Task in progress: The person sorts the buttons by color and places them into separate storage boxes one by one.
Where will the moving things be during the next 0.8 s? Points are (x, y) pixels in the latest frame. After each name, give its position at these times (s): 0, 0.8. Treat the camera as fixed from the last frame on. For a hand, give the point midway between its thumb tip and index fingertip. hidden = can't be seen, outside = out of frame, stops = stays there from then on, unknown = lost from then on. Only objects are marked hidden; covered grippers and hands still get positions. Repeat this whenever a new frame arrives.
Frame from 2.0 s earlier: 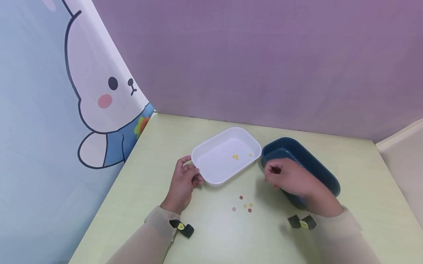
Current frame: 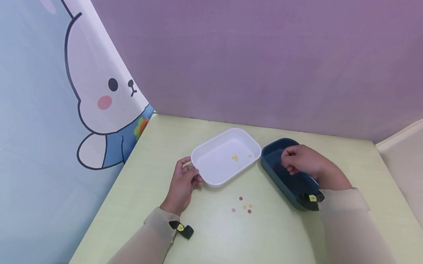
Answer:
small red button: (282, 164) (277, 175)

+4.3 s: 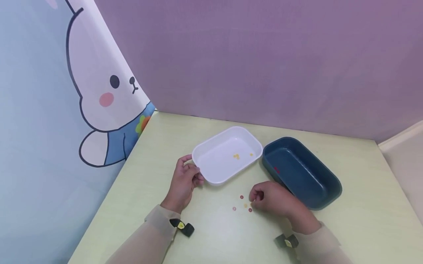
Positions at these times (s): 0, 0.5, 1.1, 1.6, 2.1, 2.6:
right hand: (253, 204) (258, 199) stops

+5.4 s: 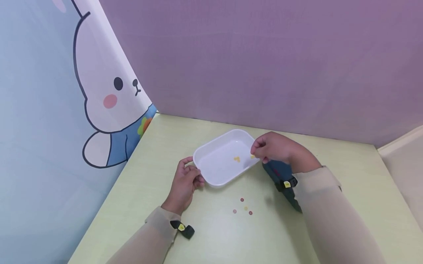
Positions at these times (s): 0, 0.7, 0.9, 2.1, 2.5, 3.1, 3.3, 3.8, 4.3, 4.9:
small yellow button: (252, 155) (249, 153) (249, 152) (247, 163) stops
right hand: (254, 155) (249, 151) (250, 151) (256, 167) (252, 185) (245, 199) (243, 200) (244, 200) (246, 202) (248, 202)

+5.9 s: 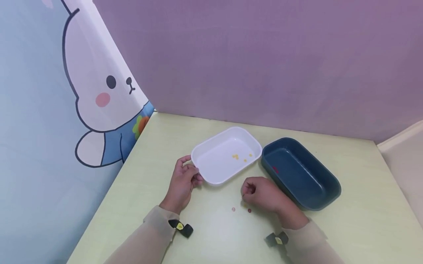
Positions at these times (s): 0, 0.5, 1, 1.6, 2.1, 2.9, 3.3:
small red button: hidden (243, 197) (251, 192) (267, 171) (272, 167) (274, 167) (274, 170)
right hand: (246, 196) (246, 196) (252, 190) (268, 171) (272, 165) stops

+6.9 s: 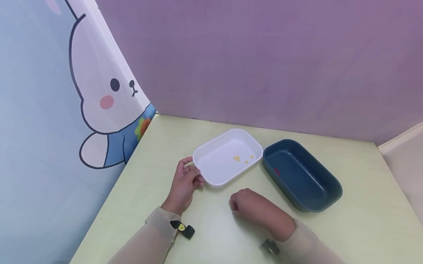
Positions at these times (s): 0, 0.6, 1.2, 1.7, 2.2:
small pinkish-red button: hidden hidden hidden (240, 205) (253, 190)
right hand: (238, 212) (239, 213) (238, 213) (242, 205) (253, 190)

